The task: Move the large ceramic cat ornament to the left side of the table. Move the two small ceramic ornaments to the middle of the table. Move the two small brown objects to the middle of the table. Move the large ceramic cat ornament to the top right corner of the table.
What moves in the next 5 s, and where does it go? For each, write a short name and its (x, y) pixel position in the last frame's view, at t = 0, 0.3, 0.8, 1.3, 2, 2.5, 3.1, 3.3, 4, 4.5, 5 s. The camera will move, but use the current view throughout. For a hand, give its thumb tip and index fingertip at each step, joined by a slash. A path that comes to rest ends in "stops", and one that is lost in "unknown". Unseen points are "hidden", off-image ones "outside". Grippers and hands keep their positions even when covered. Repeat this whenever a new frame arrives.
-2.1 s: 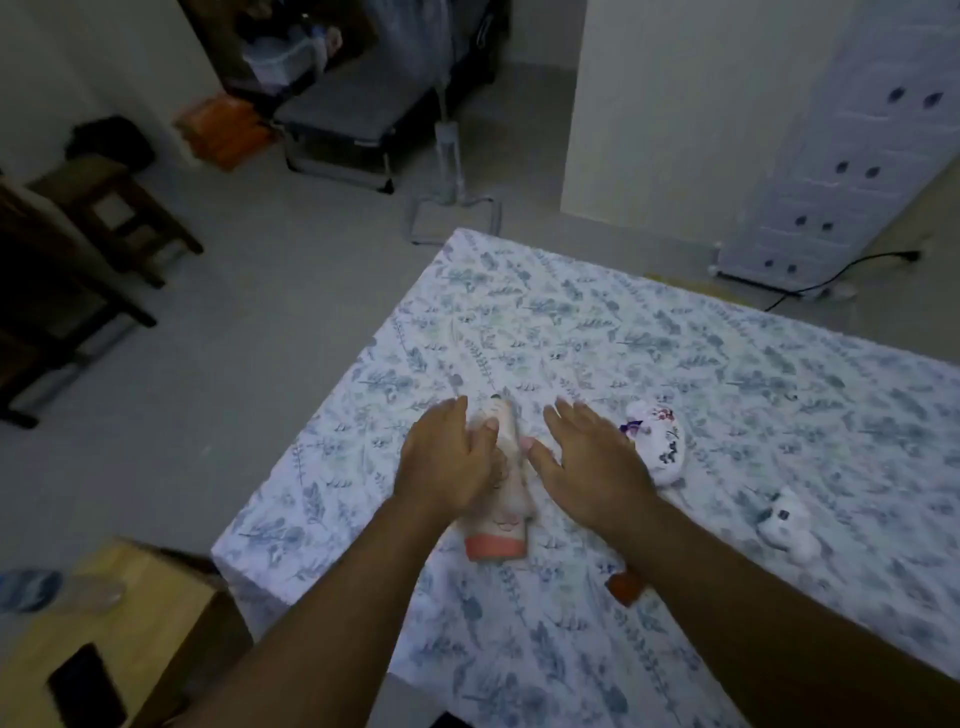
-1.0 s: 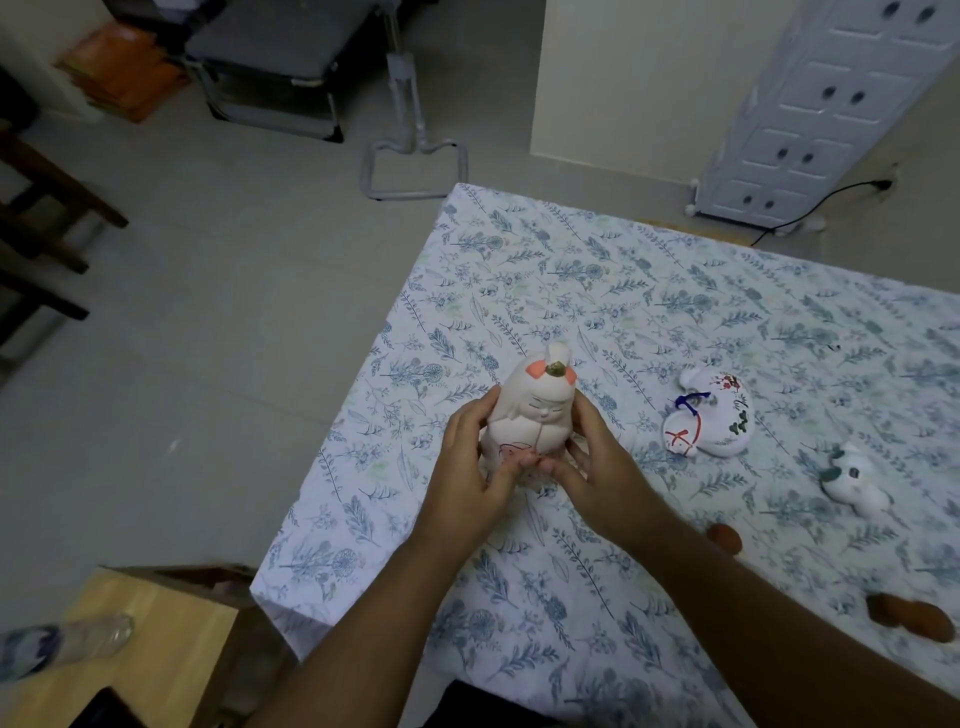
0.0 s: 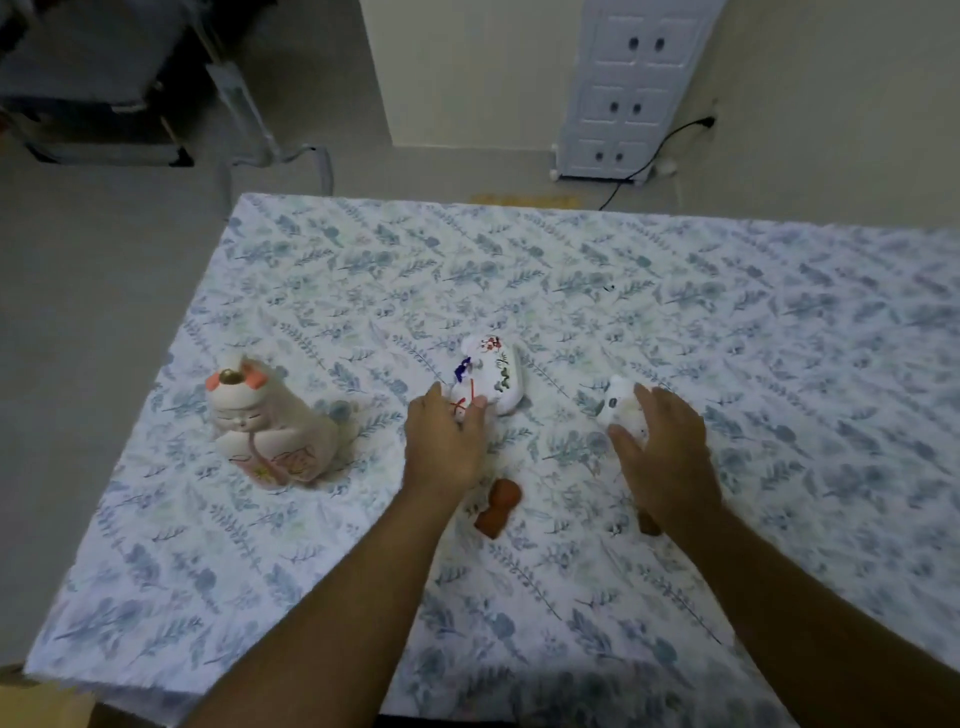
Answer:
white ceramic ornament with purple ribbon: (487, 377) (498, 371) (549, 368) stops
small white ceramic ornament: (624, 410) (618, 407) (624, 386) stops
small brown figurine: (498, 507) (498, 507) hidden hidden (512, 498) (568, 477) (565, 490) stops
small brown figurine: (650, 522) (650, 522) (650, 522) (650, 522) (675, 518) (635, 485) (628, 492) (628, 496) stops
left hand: (485, 398)/(456, 397) (517, 394)/(462, 377) (559, 397)/(545, 351) (571, 435)/(540, 374) (533, 512)/(518, 494) (597, 495)/(575, 464) (588, 515)/(576, 485) (588, 516)/(575, 488) (593, 526)/(572, 488) (357, 516)/(311, 477) (240, 435)/(207, 390)
right hand: (612, 430)/(642, 396) (614, 431)/(630, 414) (613, 397)/(631, 364) (619, 423)/(645, 381) (641, 502)/(672, 494) (613, 499)/(625, 469) (612, 517)/(617, 474) (615, 519)/(620, 494) (608, 533)/(630, 481) (416, 506)/(427, 439) (279, 463)/(257, 365)

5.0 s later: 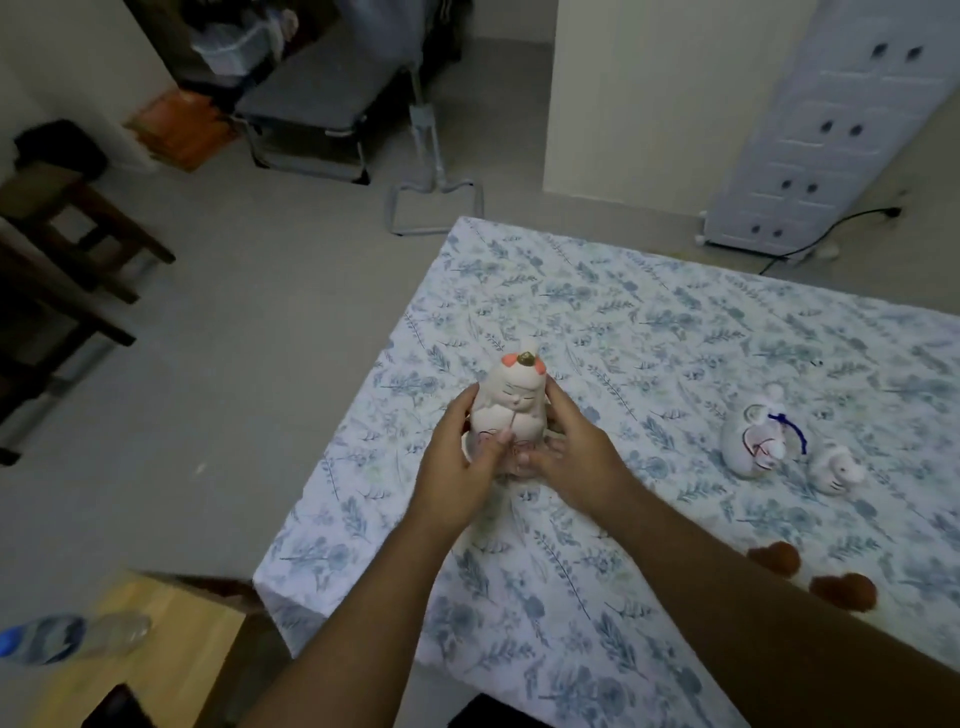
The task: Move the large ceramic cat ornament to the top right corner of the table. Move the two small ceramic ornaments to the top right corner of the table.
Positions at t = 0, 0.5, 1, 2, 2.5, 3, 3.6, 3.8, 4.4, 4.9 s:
large cream ceramic cat ornament: (510, 414) (851, 382) outside outside outside stops
white ceramic ornament with purple ribbon: (756, 437) (756, 437) (756, 437) (756, 437) (756, 437) (756, 437) (871, 449) outside outside outside
small white ceramic ornament: (835, 470) (835, 470) (835, 470) (835, 470) (835, 470) (835, 470) (931, 498) outside outside outside
left hand: (511, 423)/(498, 378) (851, 372)/(839, 324) outside outside outside (861, 453)/(807, 391) (887, 481)/(906, 443) outside outside outside
right hand: (518, 457)/(532, 366) (830, 442)/(925, 354) outside outside outside (894, 483)/(917, 433) (929, 514)/outside outside outside outside

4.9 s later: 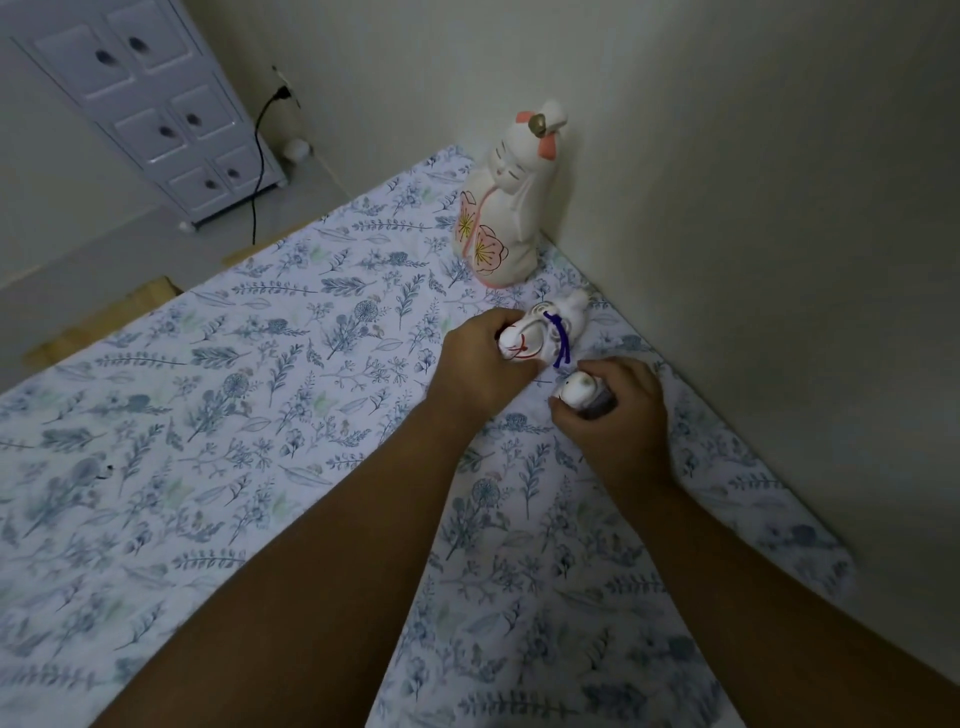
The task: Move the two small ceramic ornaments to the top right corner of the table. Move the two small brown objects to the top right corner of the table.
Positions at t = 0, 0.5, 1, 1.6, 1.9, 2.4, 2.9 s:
small white ceramic ornament: (582, 392) (584, 419) (583, 412) stops
small brown figurine: outside outside outside outside outside (632, 496) (642, 467)
small brown figurine: hidden hidden hidden outside outside (699, 513) (704, 504)
left hand: (548, 357)/(532, 325) (543, 382)/(517, 330) (218, 700)/(166, 633) outside outside (649, 525)/(644, 475) (653, 496)/(650, 469)
right hand: (558, 406)/(580, 374) (552, 437)/(584, 394) (346, 654)/(356, 574) outside outside (684, 513)/(692, 506) (676, 514)/(690, 500)

